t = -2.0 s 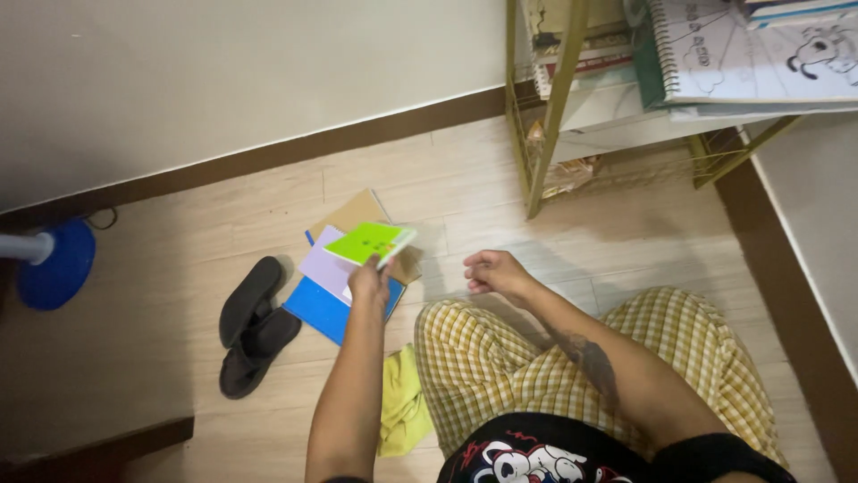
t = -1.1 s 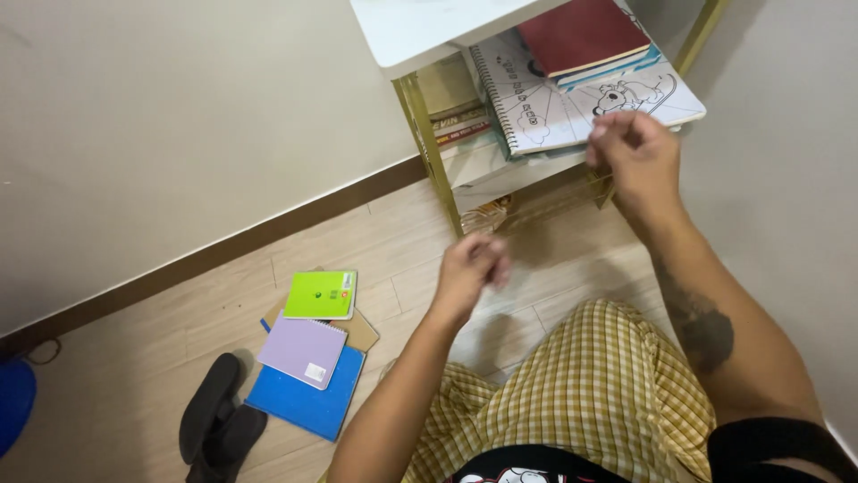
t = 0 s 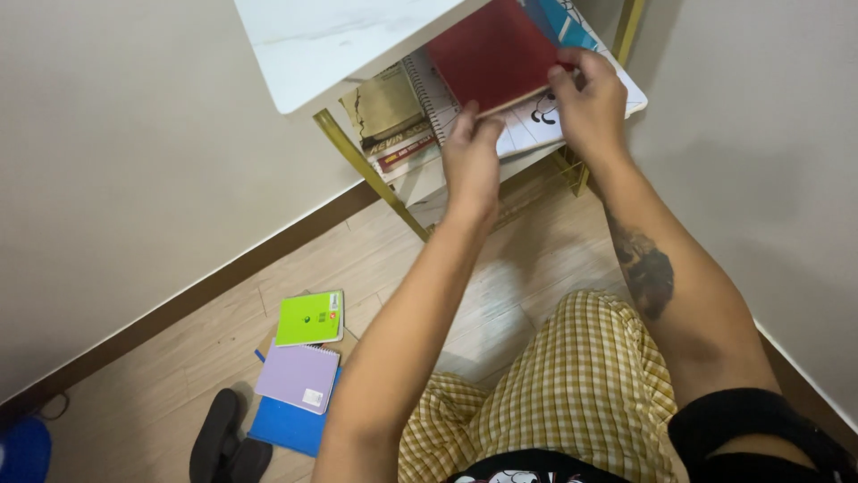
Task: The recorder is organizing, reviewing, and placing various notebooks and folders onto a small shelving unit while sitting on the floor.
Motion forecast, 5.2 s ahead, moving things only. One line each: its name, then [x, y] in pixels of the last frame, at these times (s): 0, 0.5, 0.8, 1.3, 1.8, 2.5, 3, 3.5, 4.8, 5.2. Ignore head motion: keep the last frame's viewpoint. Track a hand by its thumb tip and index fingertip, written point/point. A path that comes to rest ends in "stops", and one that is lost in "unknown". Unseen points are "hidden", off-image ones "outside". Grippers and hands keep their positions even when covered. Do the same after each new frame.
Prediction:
red notebook: [493, 56] [467, 132] [469, 161] [474, 195] [452, 258] [457, 324] [444, 334] [445, 324] [462, 327] [460, 324]
left hand: [499, 116]/[472, 102] [460, 228]/[453, 205] [449, 257]/[451, 253] [444, 274]/[438, 261] [449, 299]/[410, 269] [435, 320]/[468, 302] [427, 340]/[454, 311] [407, 359]/[434, 322] [431, 337]/[465, 325] [421, 332]/[450, 312]
right hand: [555, 68]/[562, 53] [549, 167]/[547, 145] [545, 208]/[550, 176] [539, 251]/[537, 222] [521, 306]/[515, 279] [489, 352]/[472, 360] [485, 354]/[473, 357] [535, 331]/[523, 336] [541, 344]/[530, 351] [536, 343]/[523, 330]

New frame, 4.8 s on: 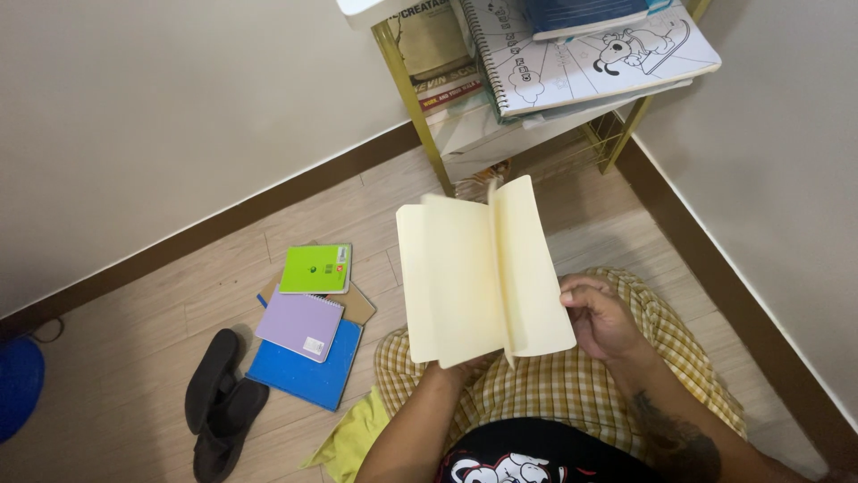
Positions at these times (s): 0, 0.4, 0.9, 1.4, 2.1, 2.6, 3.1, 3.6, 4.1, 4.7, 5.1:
red notebook: [488, 275] [485, 272] [517, 271] [506, 281] [486, 283] [486, 283] [490, 282] [519, 274] [476, 281] [429, 296] [355, 244]
left hand: [452, 285]/[487, 275] [443, 278]/[474, 260] [515, 283]/[476, 241] [465, 268]/[497, 262] [469, 282]/[494, 273] [443, 311]/[466, 301] [481, 280]/[503, 271] [488, 273]/[511, 263] [449, 312]/[437, 290] [407, 324]/[411, 316] [349, 267]/[349, 268]
right hand: [566, 297]/[555, 302] [561, 295]/[548, 283] [565, 272]/[538, 270] [569, 269]/[535, 272] [558, 265]/[526, 265] [561, 264]/[525, 265] [562, 264]/[524, 263] [567, 260]/[534, 264] [514, 293]/[507, 261] [473, 311]/[469, 290] [497, 290]/[488, 281]

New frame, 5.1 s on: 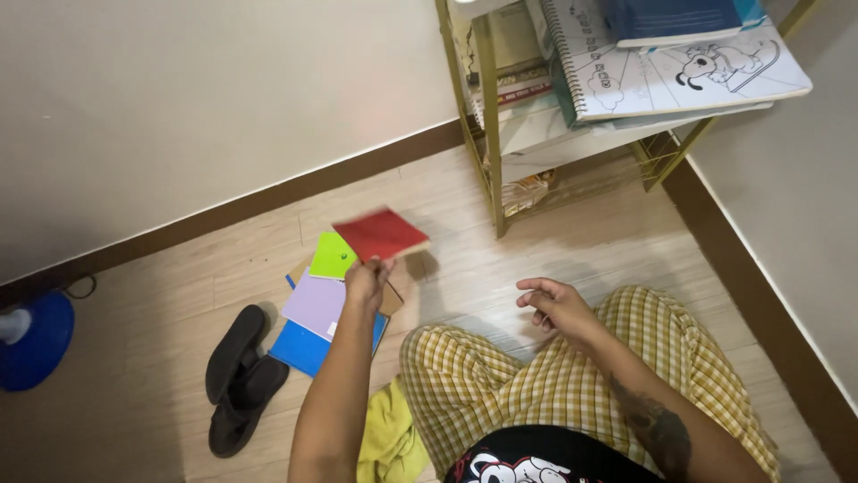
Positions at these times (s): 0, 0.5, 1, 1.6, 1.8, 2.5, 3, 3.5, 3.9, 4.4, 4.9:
red notebook: [381, 233] [375, 205] stops
dark blue Velvet notebook: [670, 19] [670, 19] [670, 19] outside outside [673, 106] [620, 163] [480, 231] [385, 277] [346, 308] [349, 319]
left hand: [376, 257]/[376, 257] [444, 261]/[445, 256] [588, 194]/[601, 192] [610, 241]/[619, 240] [604, 241]/[614, 239] [599, 164]/[599, 149] [555, 229]/[550, 201] [465, 296]/[460, 270] [422, 346]/[405, 307] [413, 362]/[400, 331] [410, 358]/[395, 328]
right hand: [527, 297]/[518, 287] [582, 242]/[572, 232] [716, 71]/[731, 40] outside [720, 11]/outside [697, 170]/[704, 145] [640, 239]/[632, 209] [543, 281]/[532, 249] [489, 297]/[474, 267] [473, 314]/[458, 282] [472, 326]/[458, 294]

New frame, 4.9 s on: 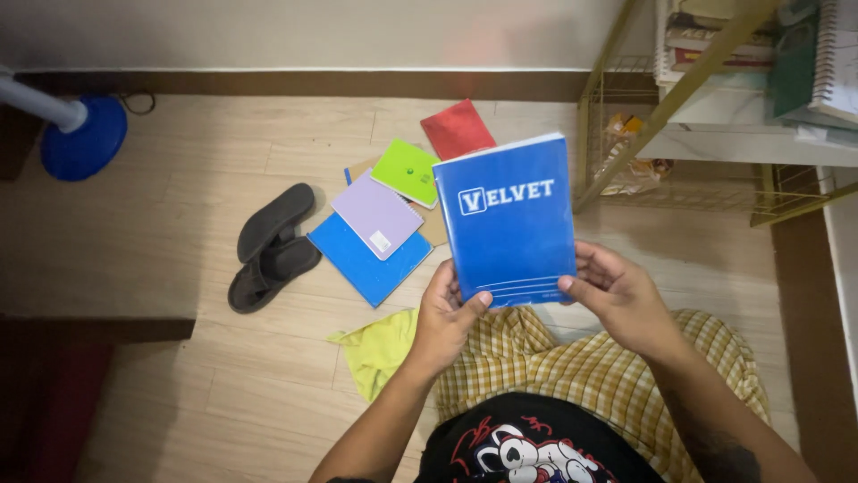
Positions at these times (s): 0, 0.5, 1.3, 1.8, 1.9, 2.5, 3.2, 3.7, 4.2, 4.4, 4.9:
dark blue Velvet notebook: [507, 223] [551, 252] [547, 245] [527, 134] [542, 124] stops
turquoise record book: outside outside outside outside outside outside outside outside outside outside [849, 200]
left hand: [489, 291]/[481, 256] [509, 282]/[501, 242] [496, 255]/[499, 254] [492, 192]/[470, 176] [506, 214]/[490, 197] [710, 207]/[726, 191] outside outside outside outside/[855, 150] [710, 232]/[696, 181]
right hand: [563, 284]/[556, 247] [528, 330]/[535, 285] [589, 284]/[580, 265] [690, 266]/[675, 248] [713, 260]/[698, 241] outside outside outside outside outside [826, 278]/[834, 243]

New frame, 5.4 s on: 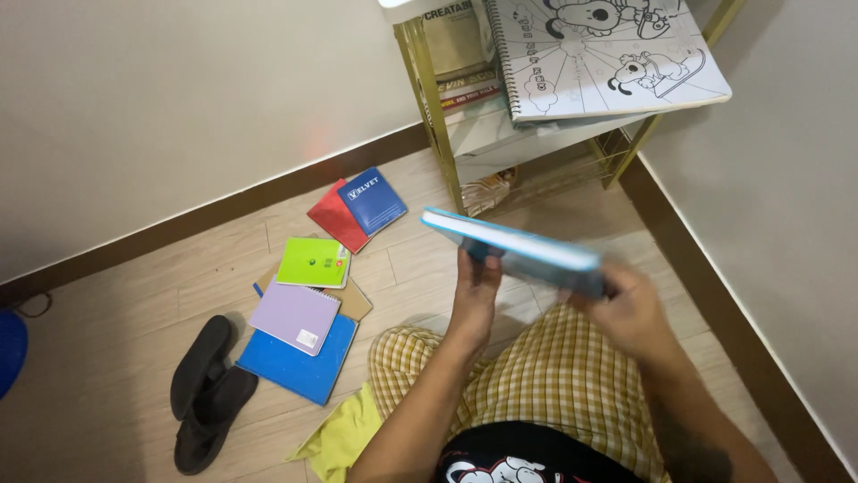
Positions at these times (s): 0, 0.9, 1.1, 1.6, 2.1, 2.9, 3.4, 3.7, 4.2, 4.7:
turquoise record book: [515, 254] [496, 310] [490, 306] [495, 303] [508, 335] [510, 343] [508, 348] [508, 344] [470, 355] [466, 357]
left hand: [496, 257]/[486, 233] [420, 284]/[466, 278] [415, 283]/[456, 274] [412, 281]/[461, 270] [461, 273]/[460, 257] [425, 266]/[457, 255] [436, 272]/[461, 268] [446, 271]/[464, 267] [390, 269]/[419, 288] [366, 268]/[417, 286]
right hand: [570, 299]/[567, 282] [537, 289]/[565, 243] [534, 292]/[535, 255] [528, 315]/[534, 255] [518, 339]/[538, 263] [549, 306]/[525, 287] [547, 306]/[524, 288] [546, 307]/[519, 291] [564, 297]/[542, 283] [578, 289]/[551, 276]

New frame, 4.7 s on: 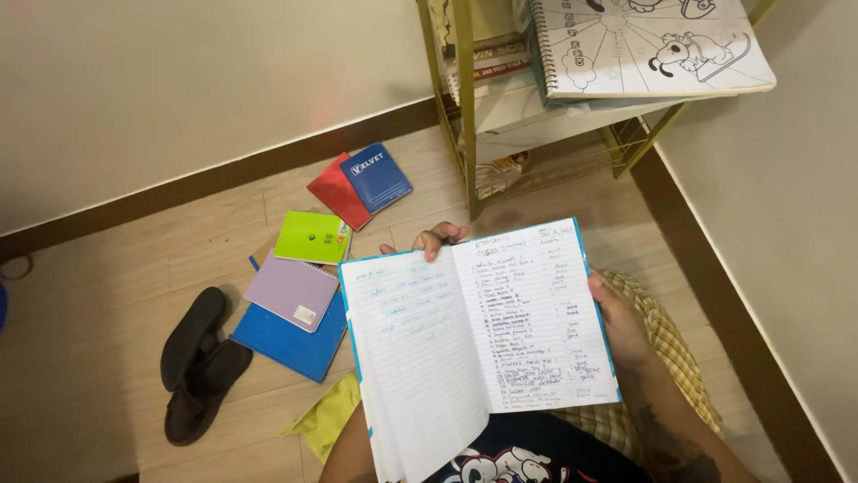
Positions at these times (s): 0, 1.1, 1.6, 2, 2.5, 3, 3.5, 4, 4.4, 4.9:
turquoise record book: [476, 342] [526, 332] [511, 334] [518, 332] [500, 336] [534, 326] [528, 332] stops
left hand: [374, 246]/[428, 267] [445, 250]/[482, 251] [428, 248]/[460, 266] [420, 247]/[457, 268] [408, 245]/[452, 273] [460, 246]/[497, 247] [455, 247]/[491, 255] [438, 249]/[465, 268] [430, 250]/[471, 274] [434, 250]/[470, 276]
right hand: [592, 277]/[563, 263] [572, 294]/[547, 277] [579, 288]/[560, 271] [588, 286]/[567, 268] [592, 283]/[566, 268] [577, 292]/[553, 275] [573, 293]/[551, 277] stops

